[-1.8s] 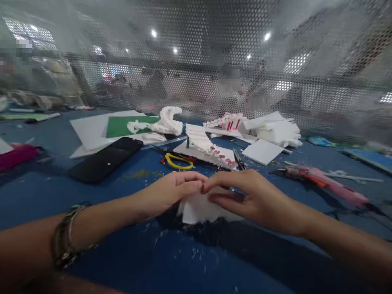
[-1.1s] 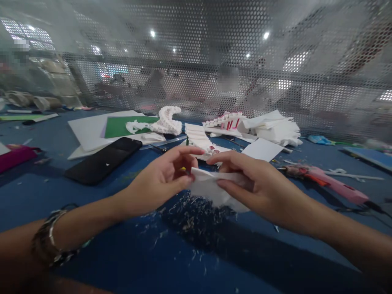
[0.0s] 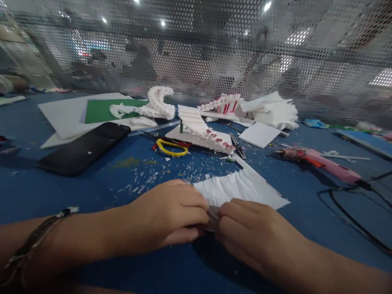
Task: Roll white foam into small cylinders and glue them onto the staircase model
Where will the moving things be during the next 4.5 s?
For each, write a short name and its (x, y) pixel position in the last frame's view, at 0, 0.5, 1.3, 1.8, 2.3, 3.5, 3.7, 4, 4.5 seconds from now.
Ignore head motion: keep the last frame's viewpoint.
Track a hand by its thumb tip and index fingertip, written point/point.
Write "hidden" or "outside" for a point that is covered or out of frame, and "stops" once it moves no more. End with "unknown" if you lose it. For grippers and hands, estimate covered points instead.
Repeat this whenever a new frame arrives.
white pleated tissue sheet: (236, 191) (239, 187) (237, 187) (237, 186) (237, 186) (220, 202) (220, 204) (224, 200) (218, 206)
left hand: (201, 232)/(202, 235) (209, 219)/(204, 223) (212, 215)/(205, 220) (199, 212)/(203, 213) (206, 218)/(210, 220) (216, 208)/(211, 217) (213, 209)/(212, 220) (220, 219)/(215, 217) (217, 206)/(213, 221)
right hand: (218, 230)/(223, 241) (219, 224)/(221, 232) (218, 221)/(226, 233) (220, 222)/(212, 223) (221, 219)/(220, 230) (223, 214)/(220, 217) (221, 211)/(222, 215) (223, 209)/(225, 215) (228, 208)/(224, 213)

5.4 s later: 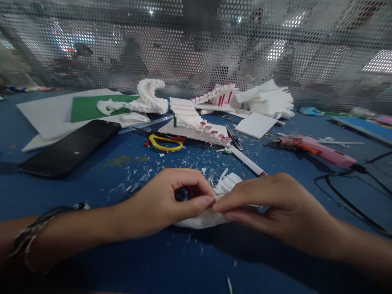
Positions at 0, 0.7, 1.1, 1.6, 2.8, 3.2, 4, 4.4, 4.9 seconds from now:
white pleated tissue sheet: (216, 204) (214, 206) (209, 209) (210, 211) (219, 204) (225, 210) (222, 210) (225, 214) (226, 221)
left hand: (213, 200)/(212, 210) (215, 203)/(214, 214) (217, 197)/(211, 208) (216, 200)/(208, 215) (223, 229)/(210, 224) (216, 221)/(217, 226) (215, 205)/(215, 212) (215, 214)/(220, 221) (215, 218)/(232, 218)
right hand: (226, 214)/(213, 217) (223, 214)/(220, 220) (215, 226)/(208, 222) (214, 224)/(214, 230) (220, 213)/(226, 216) (223, 205)/(224, 210) (224, 201)/(228, 210) (223, 208)/(226, 217) (218, 212)/(223, 219)

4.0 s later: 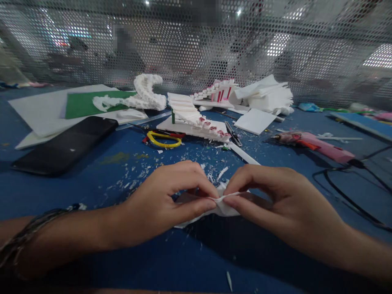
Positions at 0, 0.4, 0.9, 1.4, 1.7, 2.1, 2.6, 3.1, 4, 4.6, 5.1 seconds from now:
white pleated tissue sheet: (222, 206) (225, 210) (226, 216) (225, 213) (214, 210) (210, 214) (209, 214) (207, 208) (224, 172) stops
left hand: (214, 200)/(215, 208) (215, 210)/(219, 216) (215, 214)/(231, 214) (214, 207)/(227, 211) (212, 198)/(217, 200) (212, 197)/(225, 190) (214, 197)/(217, 206) (210, 176)/(223, 182) (209, 224)/(206, 225) (203, 216)/(198, 222) (200, 214)/(195, 220)
right hand: (223, 197)/(228, 205) (223, 203)/(226, 213) (218, 208)/(222, 215) (225, 201)/(222, 194) (228, 228)/(223, 223) (230, 209)/(224, 210) (227, 202)/(216, 202) (243, 203)/(212, 201) (219, 234)/(219, 217) (207, 225)/(209, 222) (210, 216)/(210, 222)

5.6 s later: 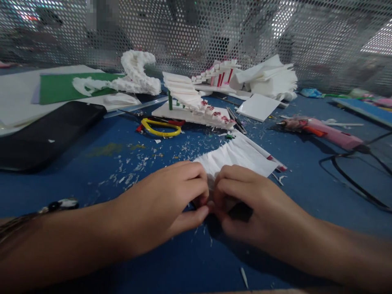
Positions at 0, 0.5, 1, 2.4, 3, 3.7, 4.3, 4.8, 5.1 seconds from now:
white pleated tissue sheet: (232, 161) (233, 163) (231, 161) (231, 173) (224, 176) (227, 179) stops
left hand: (206, 206)/(201, 210) (205, 215)/(206, 212) (207, 211)/(207, 211) (217, 185)/(217, 198) (217, 194)/(217, 211) (215, 198)/(225, 209) (220, 207)/(221, 212) (221, 205)/(220, 211) (218, 189)/(216, 193)
right hand: (220, 208)/(218, 213) (219, 214)/(214, 218) (218, 221)/(218, 221) (229, 200)/(223, 201) (226, 196)/(223, 200) (231, 199)/(234, 204) (238, 207)/(238, 207) (238, 207)/(240, 213) (237, 213)/(226, 214)

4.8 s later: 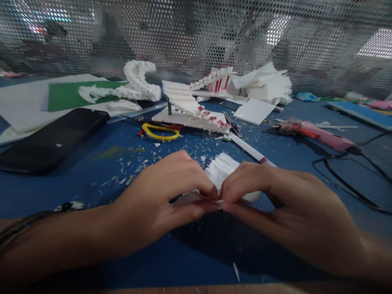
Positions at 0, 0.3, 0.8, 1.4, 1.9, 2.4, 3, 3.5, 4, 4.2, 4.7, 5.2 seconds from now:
white pleated tissue sheet: (220, 178) (221, 178) (224, 179) (220, 187) (220, 187) (220, 205) (220, 210) (219, 213) (215, 218) (216, 216) (212, 210) (223, 197)
left hand: (213, 202)/(212, 207) (211, 187)/(209, 191) (216, 195)/(213, 202) (214, 200)/(215, 205) (211, 206)/(211, 210) (216, 216)/(219, 217) (213, 211)/(220, 220) (219, 217)/(216, 215) (215, 216)/(219, 220) (215, 210)/(218, 204) (222, 199)/(213, 196) (228, 208)/(221, 189)
right hand: (228, 203)/(228, 207) (227, 209)/(216, 208) (240, 215)/(218, 213) (222, 208)/(223, 213) (223, 204)/(223, 208) (221, 214)/(219, 212) (218, 213)/(220, 218) (223, 207)/(224, 216) (226, 207)/(224, 212) (224, 204)/(225, 209) (227, 191)/(228, 199) (227, 198)/(233, 214)

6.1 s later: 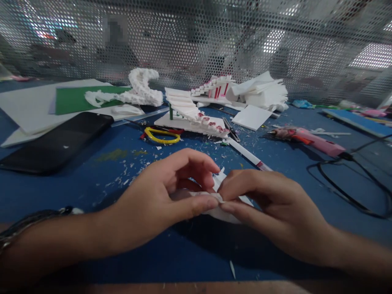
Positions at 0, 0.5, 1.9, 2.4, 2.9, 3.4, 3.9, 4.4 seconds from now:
white pleated tissue sheet: (220, 201) (221, 202) (224, 210) (213, 206) (212, 214) (212, 220) (216, 217) (214, 217)
left hand: (217, 199)/(219, 176) (212, 196)/(220, 200) (216, 209)/(214, 206) (217, 186)/(204, 188) (216, 194)/(210, 196) (218, 199)/(213, 201) (216, 197)/(213, 201) (217, 204)/(219, 207)
right hand: (220, 207)/(220, 210) (227, 206)/(228, 209) (229, 199)/(229, 209) (226, 206)/(215, 193) (228, 206)/(220, 203) (228, 202)/(223, 207) (224, 197)/(227, 203) (222, 205)/(222, 199)

